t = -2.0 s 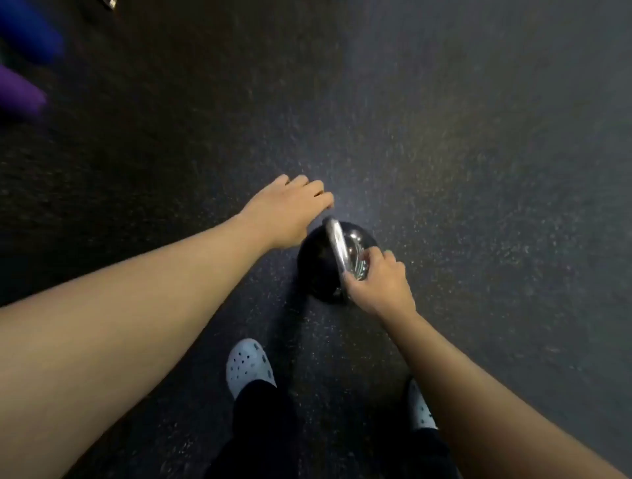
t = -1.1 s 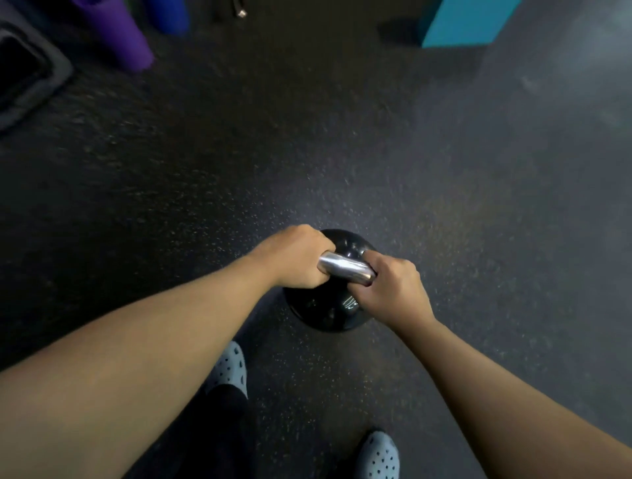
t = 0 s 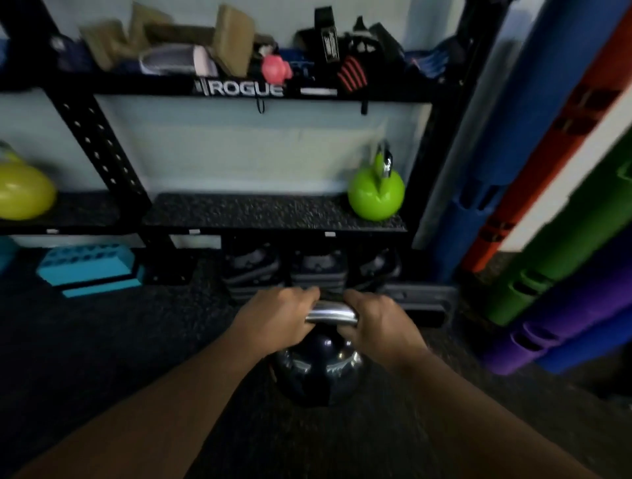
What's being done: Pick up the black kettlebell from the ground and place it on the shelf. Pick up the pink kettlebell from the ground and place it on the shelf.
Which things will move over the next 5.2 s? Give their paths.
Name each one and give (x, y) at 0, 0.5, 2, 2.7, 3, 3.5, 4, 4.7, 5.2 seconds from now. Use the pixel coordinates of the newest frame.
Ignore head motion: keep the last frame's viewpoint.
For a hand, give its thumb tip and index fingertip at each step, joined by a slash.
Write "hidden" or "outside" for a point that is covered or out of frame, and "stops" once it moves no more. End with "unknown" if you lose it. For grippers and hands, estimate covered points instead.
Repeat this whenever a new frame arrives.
black kettlebell: (319, 358) (301, 239) (292, 185) hidden hidden hidden hidden (289, 178) (289, 178)
pink kettlebell: (165, 428) (165, 428) (165, 428) (165, 428) (165, 428) (163, 427) (166, 405) (179, 222) (204, 178)
left hand: (311, 315)/(306, 311) (284, 197)/(287, 188) (273, 161)/(273, 146) (88, 292)/(100, 282) (57, 387)/(76, 369) unknown
right hand: (340, 325)/(340, 307) (309, 202)/(308, 190) (283, 154)/(281, 141) (128, 265)/(125, 262) (109, 348)/(110, 344) (142, 441)/(154, 439) (156, 391)/(159, 387) (184, 201)/(187, 195) (210, 163)/(214, 156)

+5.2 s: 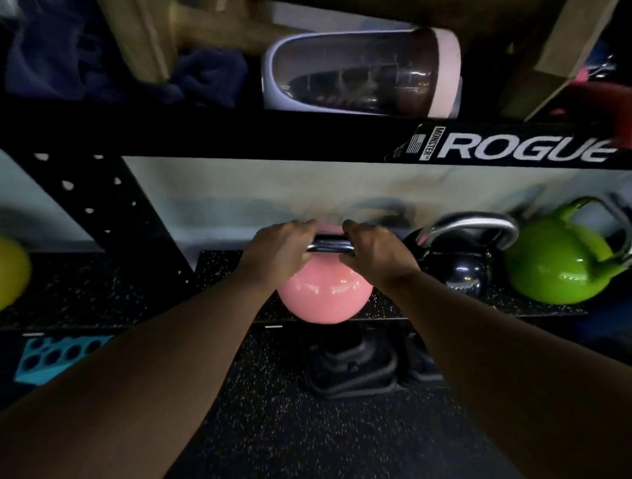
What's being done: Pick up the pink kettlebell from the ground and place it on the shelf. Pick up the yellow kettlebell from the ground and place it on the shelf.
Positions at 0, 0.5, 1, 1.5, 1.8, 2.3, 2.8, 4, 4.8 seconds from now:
pink kettlebell: (325, 279) (322, 270) (325, 268) (321, 263) stops
left hand: (305, 251)/(308, 237) (305, 228)/(305, 215) (314, 226)/(308, 203) (125, 405)/(126, 371) outside unknown
right hand: (341, 254)/(345, 239) (339, 227)/(344, 215) (334, 229)/(334, 204) (173, 371)/(170, 363) outside unknown

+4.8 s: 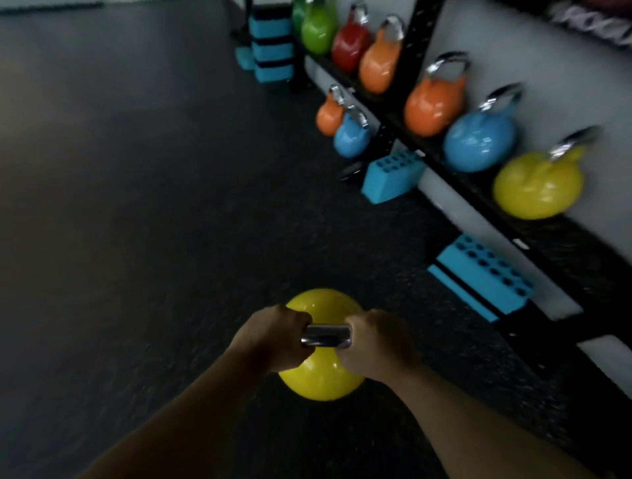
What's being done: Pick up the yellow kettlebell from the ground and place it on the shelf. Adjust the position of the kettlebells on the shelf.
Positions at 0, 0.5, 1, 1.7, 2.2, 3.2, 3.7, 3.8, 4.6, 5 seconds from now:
yellow kettlebell: (323, 346) (471, 267) (598, 239) (611, 237) (608, 241) (604, 250) stops
left hand: (311, 341)/(306, 336) (490, 235)/(483, 229) (624, 201)/(631, 191) outside outside outside outside outside outside outside
right hand: (338, 346)/(346, 343) (514, 252)/(521, 255) outside outside outside outside outside outside outside outside

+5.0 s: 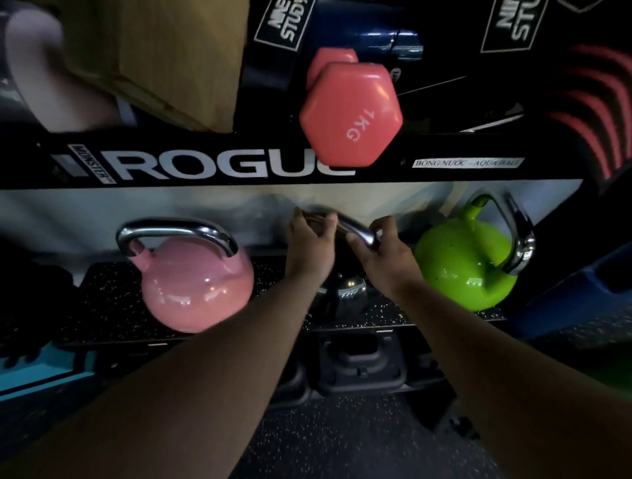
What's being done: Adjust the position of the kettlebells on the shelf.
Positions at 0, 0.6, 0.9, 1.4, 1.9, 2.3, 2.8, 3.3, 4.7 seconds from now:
black kettlebell: (342, 281) (335, 283) (327, 285) (329, 286) (325, 286) (326, 285) (329, 285) (326, 273) (326, 273)
pink kettlebell: (196, 281) (196, 281) (196, 281) (196, 281) (196, 281) (196, 281) (196, 281) (180, 282) (187, 283)
left hand: (333, 213)/(308, 211) (330, 206)/(320, 193) (330, 205)/(324, 191) (331, 203)/(327, 194) (329, 199)/(328, 194) (329, 202)/(330, 201) (332, 206)/(327, 196) (187, 227)/(174, 220) (141, 204)/(153, 192)
right hand: (350, 236)/(367, 235) (353, 241)/(349, 221) (345, 247)/(349, 222) (346, 250)/(349, 224) (340, 248)/(344, 223) (340, 247)/(343, 222) (345, 248)/(346, 221) (249, 237)/(252, 207) (153, 239)/(162, 219)

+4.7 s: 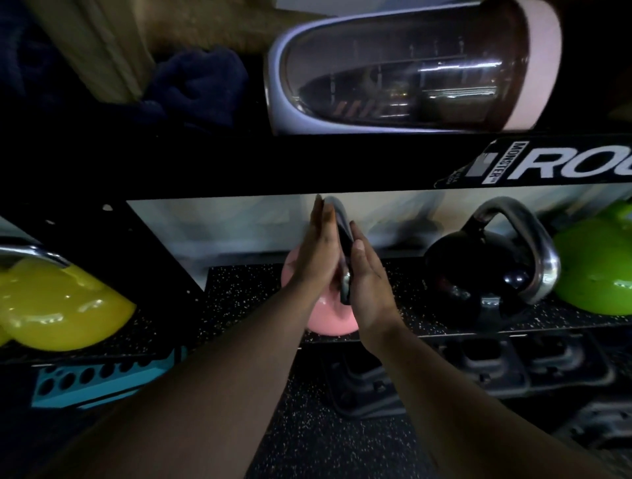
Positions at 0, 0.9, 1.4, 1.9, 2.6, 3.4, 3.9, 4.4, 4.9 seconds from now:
yellow kettlebell: (61, 304) (61, 304) (61, 304) (61, 304) (61, 304) (57, 301) (46, 300) (35, 302) (23, 303)
left hand: (328, 207)/(322, 195) (332, 208)/(331, 194) (334, 210)/(331, 196) (307, 260)/(297, 243) outside outside outside outside outside/(13, 211)
right hand: (358, 241)/(352, 222) (358, 240)/(352, 219) (361, 241)/(355, 221) (345, 257)/(350, 230) outside/(3, 305) outside/(20, 233) outside/(12, 246) outside outside

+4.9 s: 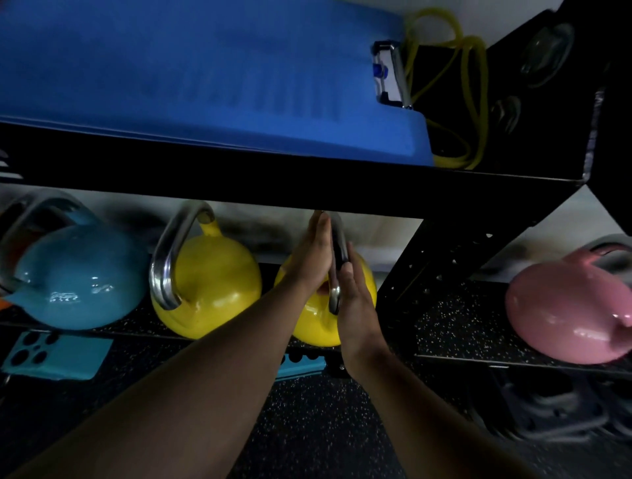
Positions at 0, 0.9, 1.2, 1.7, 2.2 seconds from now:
left hand: (324, 214)/(329, 207) (320, 216)/(324, 206) (319, 216)/(320, 204) (321, 217)/(324, 210) (341, 240)/(335, 224)
right hand: (347, 263)/(344, 240) (336, 264)/(342, 240) (335, 264)/(340, 240) (335, 264)/(338, 238) (354, 262)/(357, 242)

